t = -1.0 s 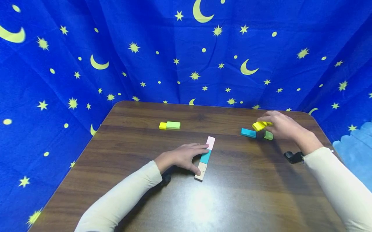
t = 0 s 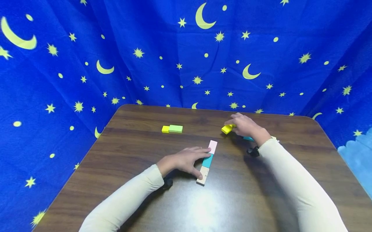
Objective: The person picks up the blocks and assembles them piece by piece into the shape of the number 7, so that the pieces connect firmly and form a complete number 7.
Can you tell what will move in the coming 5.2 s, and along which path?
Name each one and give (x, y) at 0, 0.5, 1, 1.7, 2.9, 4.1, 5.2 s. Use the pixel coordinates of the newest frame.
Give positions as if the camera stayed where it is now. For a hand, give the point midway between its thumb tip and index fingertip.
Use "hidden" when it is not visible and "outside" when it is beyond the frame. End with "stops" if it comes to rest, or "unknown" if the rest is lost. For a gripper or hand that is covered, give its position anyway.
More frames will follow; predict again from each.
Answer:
long yellow block: (228, 128) (225, 131) (222, 131) (217, 134) (215, 140) stops
teal block: (208, 160) (208, 160) (208, 160) (208, 160) (208, 168) stops
natural wood block: (203, 175) (203, 175) (203, 175) (203, 175) (203, 185) stops
right hand: (227, 127) (225, 130) (222, 129) (217, 131) (213, 139) (213, 140) (256, 132)

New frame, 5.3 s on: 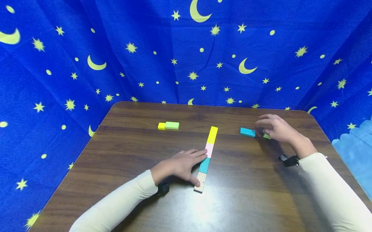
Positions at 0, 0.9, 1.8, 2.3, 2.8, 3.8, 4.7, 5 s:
small light green block: (267, 135) (267, 135) (267, 135) (271, 130) (268, 121) (223, 119) (217, 123) (217, 123)
right hand: (259, 127) (267, 134) (265, 134) (269, 130) (266, 122) (223, 119) (217, 121) (217, 122)

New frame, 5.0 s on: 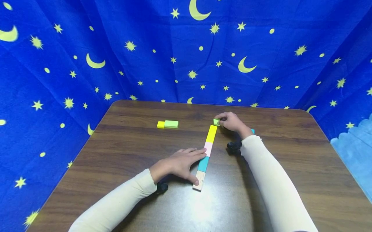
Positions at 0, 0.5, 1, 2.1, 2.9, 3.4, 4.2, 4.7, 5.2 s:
blue block: (253, 131) (253, 131) (253, 131) (253, 131) (253, 131) (253, 131) (246, 133) (246, 133) (240, 127)
right hand: (216, 120) (215, 121) (214, 122) (213, 123) (216, 118) (239, 121) (242, 131) (242, 131) (238, 124)

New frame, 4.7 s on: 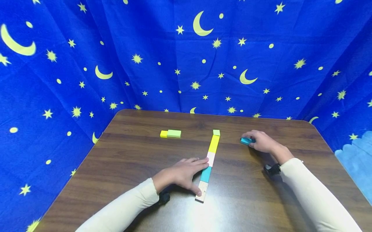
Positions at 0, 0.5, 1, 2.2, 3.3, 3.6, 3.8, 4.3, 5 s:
blue block: (247, 141) (242, 135) (227, 127) (200, 130) (204, 132) stops
right hand: (244, 140) (240, 133) (225, 125) (197, 129) (199, 129) stops

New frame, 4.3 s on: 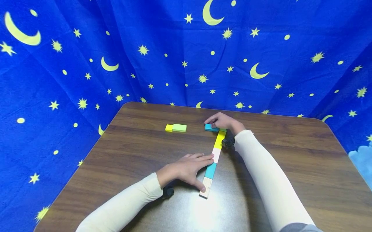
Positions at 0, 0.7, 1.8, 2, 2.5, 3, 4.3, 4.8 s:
right hand: (207, 125) (208, 125) (223, 127) (222, 130) (218, 132) stops

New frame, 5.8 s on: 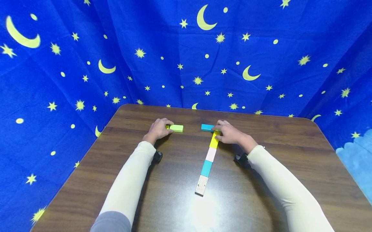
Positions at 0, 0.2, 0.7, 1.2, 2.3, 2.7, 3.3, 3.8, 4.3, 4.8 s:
long light green block: (176, 128) (176, 128) (181, 128) (186, 127) (195, 126) stops
left hand: (172, 128) (172, 127) (177, 127) (182, 127) (194, 126) (195, 126) (195, 126) (196, 126) (175, 124) (164, 127)

